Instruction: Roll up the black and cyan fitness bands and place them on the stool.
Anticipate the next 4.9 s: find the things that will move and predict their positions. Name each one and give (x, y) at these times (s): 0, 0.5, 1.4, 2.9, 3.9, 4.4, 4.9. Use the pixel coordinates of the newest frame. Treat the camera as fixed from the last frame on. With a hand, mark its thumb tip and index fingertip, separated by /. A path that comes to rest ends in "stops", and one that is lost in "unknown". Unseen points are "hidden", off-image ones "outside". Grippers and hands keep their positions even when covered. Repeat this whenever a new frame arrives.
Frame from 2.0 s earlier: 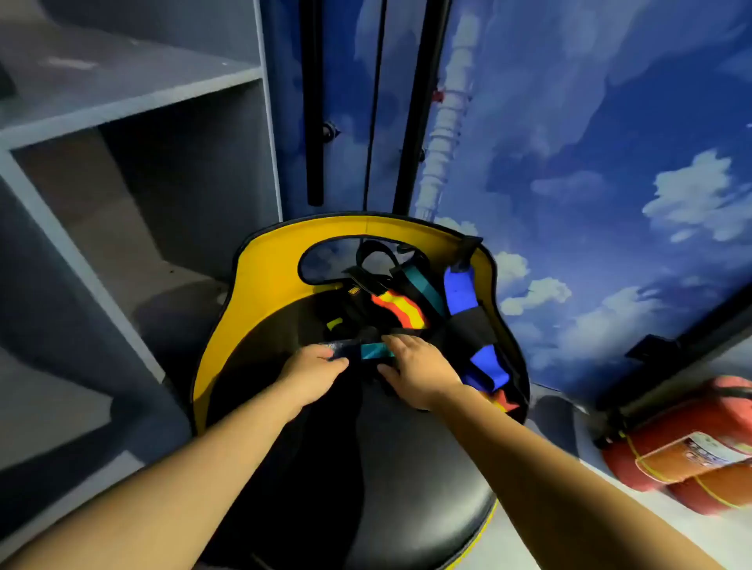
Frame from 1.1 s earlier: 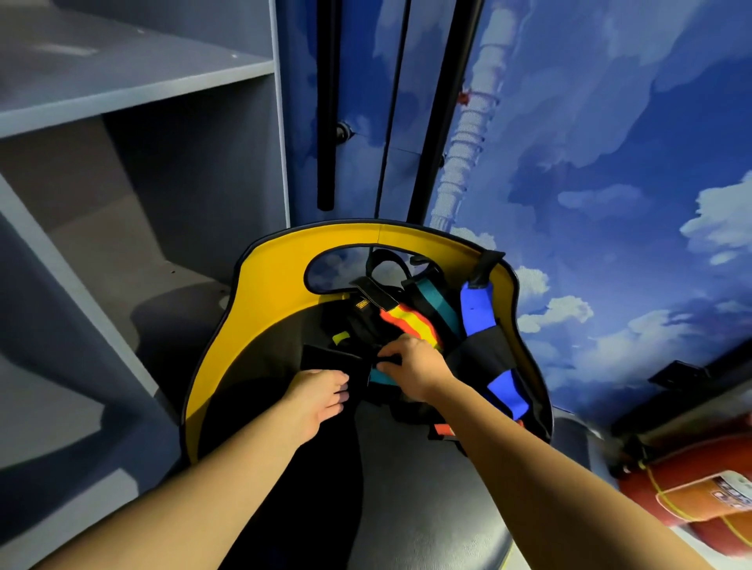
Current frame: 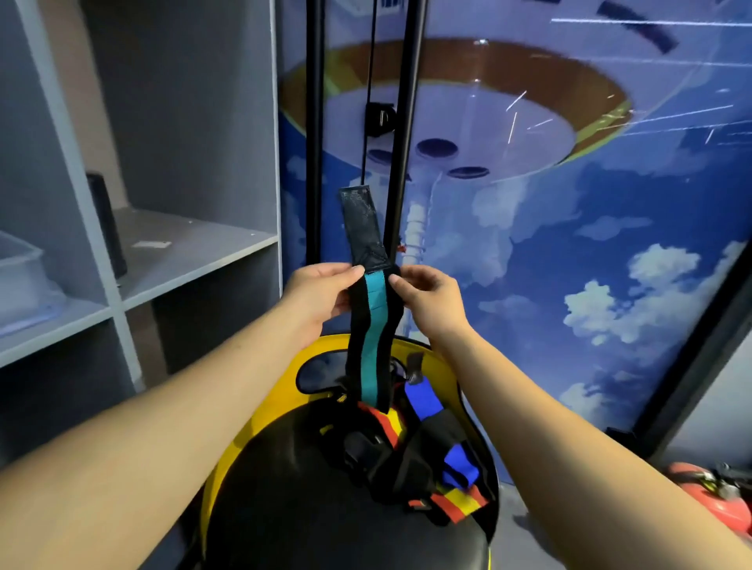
black and cyan fitness band: (372, 335) (360, 347) (369, 404) (349, 530) (325, 493) (328, 486) (324, 482)
red and yellow fitness band: (388, 424) (388, 424) (388, 424) (388, 424) (388, 424) (383, 413) (371, 405)
left hand: (363, 270)/(361, 266) (355, 281)/(363, 271) (360, 256)/(354, 245) (338, 414)/(331, 404) (318, 422)/(312, 417) (316, 425)/(315, 420) (311, 422)/(310, 418)
right hand: (390, 278)/(392, 272) (365, 285)/(358, 273) (410, 246)/(398, 253) (372, 403)/(371, 402) (423, 446)/(419, 451) (385, 425)/(388, 413) (388, 416)/(383, 416)

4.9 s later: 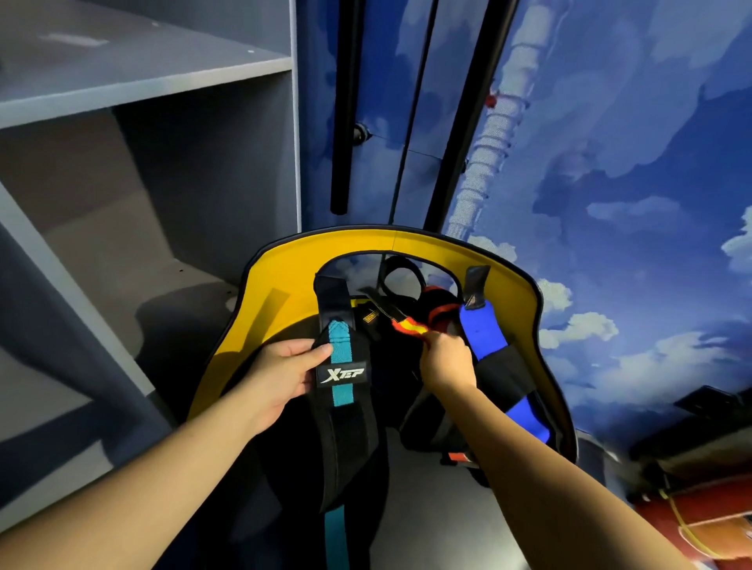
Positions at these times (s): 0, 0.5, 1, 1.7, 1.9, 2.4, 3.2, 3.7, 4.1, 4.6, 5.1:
black and cyan fitness band: (345, 429) (345, 429) (355, 429) (353, 423) (354, 423) (355, 423) (355, 422) (352, 419) (349, 416) (352, 413) (354, 412)
red and grey fitness band: (439, 307) (439, 307) (439, 307) (439, 307) (443, 294) (455, 314) (433, 329) (431, 342) (423, 341) (446, 356) (450, 355)
red and yellow fitness band: (411, 328) (435, 330) (416, 338) (411, 347) stops
left hand: (332, 351)/(330, 343) (334, 347)/(331, 339) (349, 348)/(346, 342) (349, 347)/(344, 342) (348, 347)/(346, 342) (349, 344)/(351, 339) (351, 344)/(352, 339) (350, 342)/(350, 338) (345, 339)/(347, 334) (351, 337)/(350, 333) (353, 338)/(352, 332)
right hand: (433, 346)/(426, 345) (437, 337)/(432, 331) (422, 365)/(411, 348) (450, 333)/(445, 298) (458, 317)/(455, 283) (481, 298)/(467, 262) (468, 363)/(455, 354) (418, 312)/(428, 310) (412, 316)/(433, 307) (434, 326)/(452, 318) (449, 313)/(449, 314)

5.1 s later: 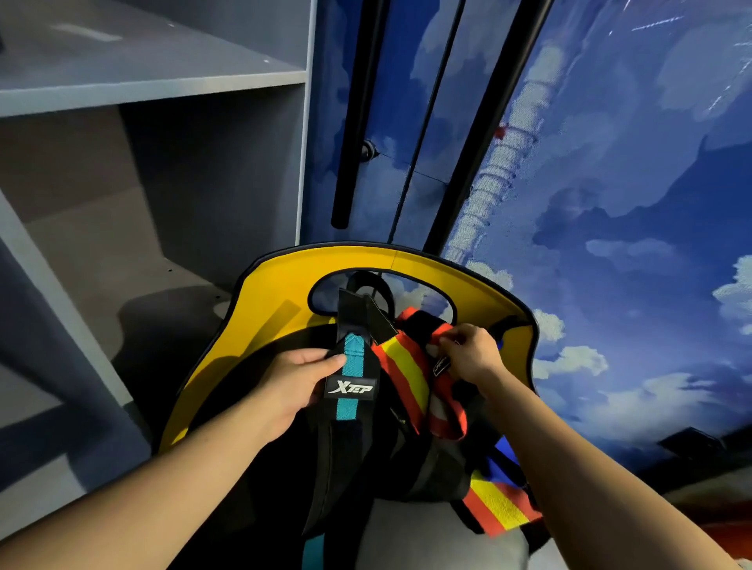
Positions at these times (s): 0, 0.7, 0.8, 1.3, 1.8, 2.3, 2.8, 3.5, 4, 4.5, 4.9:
black and cyan fitness band: (342, 437) (349, 421) (345, 413) (342, 393) (348, 393) (347, 395) (349, 400) (353, 406) (352, 412) (348, 406) (347, 395)
red and grey fitness band: (443, 382) (468, 342) (468, 346) (469, 369) (460, 372) (461, 375) (461, 379) (462, 384) (462, 389) (460, 377) (465, 375)
left hand: (346, 358)/(346, 352) (346, 325)/(350, 317) (342, 311)/(337, 291) (374, 287)/(376, 276) (396, 301)/(393, 292) (394, 295)/(391, 291) (394, 295)/(387, 292) (399, 298)/(391, 298) (401, 307)/(392, 308) (392, 302)/(380, 302) (365, 293)/(371, 284)
right hand: (444, 338)/(444, 339) (478, 300)/(473, 300) (477, 305)/(473, 305) (464, 325)/(454, 322) (454, 334)/(442, 332) (469, 339)/(459, 336) (474, 344)/(459, 340) (473, 351)/(458, 347) (464, 363)/(453, 359) (478, 340)/(469, 334) (488, 327)/(480, 323)

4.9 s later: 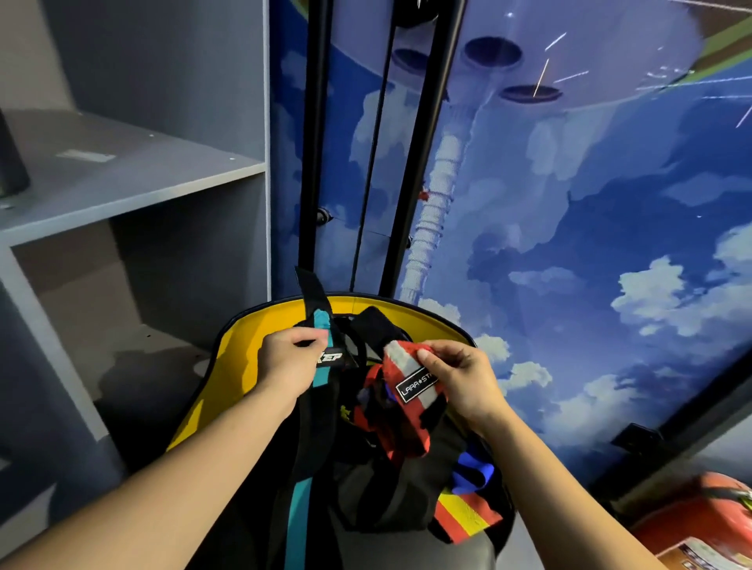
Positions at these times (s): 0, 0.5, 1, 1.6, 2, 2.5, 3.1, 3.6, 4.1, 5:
black and cyan fitness band: (314, 423) (305, 431) (289, 392) (296, 332) (302, 390) (310, 468) (309, 521) (372, 502) (394, 520) outside
red and grey fitness band: (408, 394) (418, 334) (422, 288) (428, 348) (400, 498) (396, 498) (422, 531) outside outside outside
left hand: (323, 336)/(327, 329) (295, 306)/(284, 271) (282, 241)/(289, 222) (245, 67)/(267, 56) (311, 92)/(359, 92) (367, 88)/(411, 64) (408, 62)/(452, 46) (383, 98)/outside (362, 103)/(391, 91) (339, 364)/(370, 370)
right hand: (420, 352)/(415, 350) (436, 279)/(431, 276) (459, 174)/(450, 168) outside/(537, 13) (534, 62)/(529, 46) (570, 72)/(587, 66) outside/(701, 60) (535, 48)/(462, 95) (528, 78)/(460, 78) (493, 394)/(484, 342)

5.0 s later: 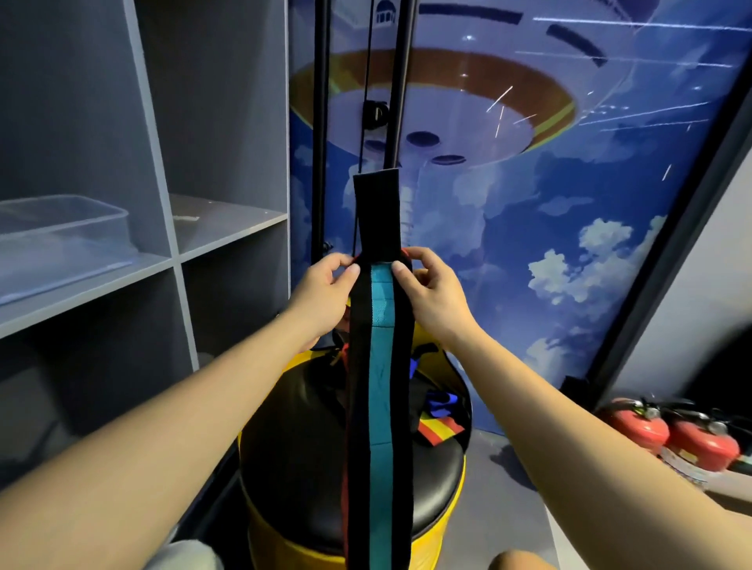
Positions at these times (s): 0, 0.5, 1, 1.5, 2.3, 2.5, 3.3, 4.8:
black and cyan fitness band: (381, 382) (353, 411) (329, 400) (325, 411) (334, 439) (335, 446) (337, 451) (327, 453)
red and grey fitness band: (347, 435) (337, 444) (313, 431) (305, 454) (306, 471) (307, 473) (312, 485) (308, 455)
left hand: (356, 263)/(365, 266) (330, 333)/(330, 331) (307, 332)/(307, 332) (293, 358)/(294, 350) (299, 464)/(305, 459) (296, 493)/(302, 488) (306, 528)/(299, 517) (318, 519)/(311, 514)
right hand: (395, 261)/(395, 254) (354, 334)/(354, 334) (329, 332)/(330, 331) (323, 354)/(327, 342) (360, 459)/(354, 456) (370, 489)/(363, 485) (360, 502)/(362, 507) (342, 511)/(349, 501)

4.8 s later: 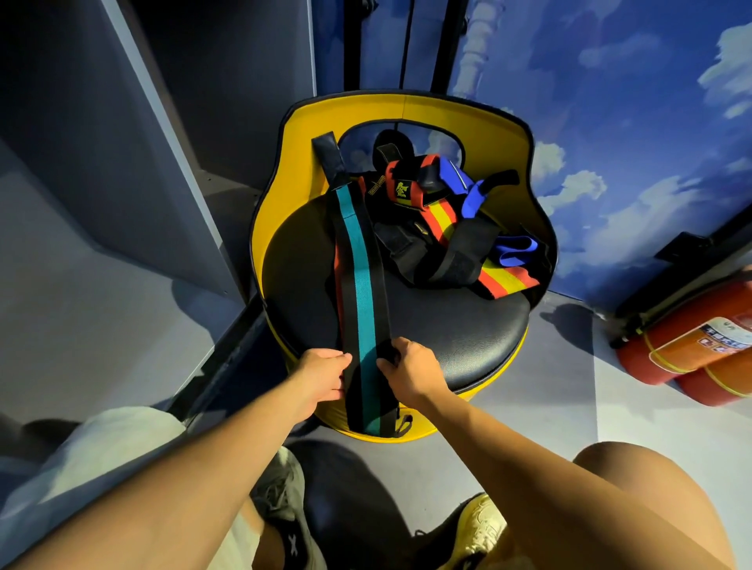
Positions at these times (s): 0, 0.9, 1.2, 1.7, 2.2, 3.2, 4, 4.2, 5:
left hand: (351, 362)/(343, 354) (356, 372)/(341, 361) (357, 372)/(340, 362) (355, 372)/(343, 362) (355, 352)/(362, 370) (358, 374)/(341, 361) (367, 375)/(367, 358) (366, 378)/(361, 367) (360, 375)/(345, 360)
right hand: (379, 357)/(387, 347) (403, 407)/(393, 389) (396, 426)/(385, 383) (389, 396)/(380, 393) (394, 370)/(399, 372) (388, 388)/(382, 375) (384, 374)/(382, 361) stops

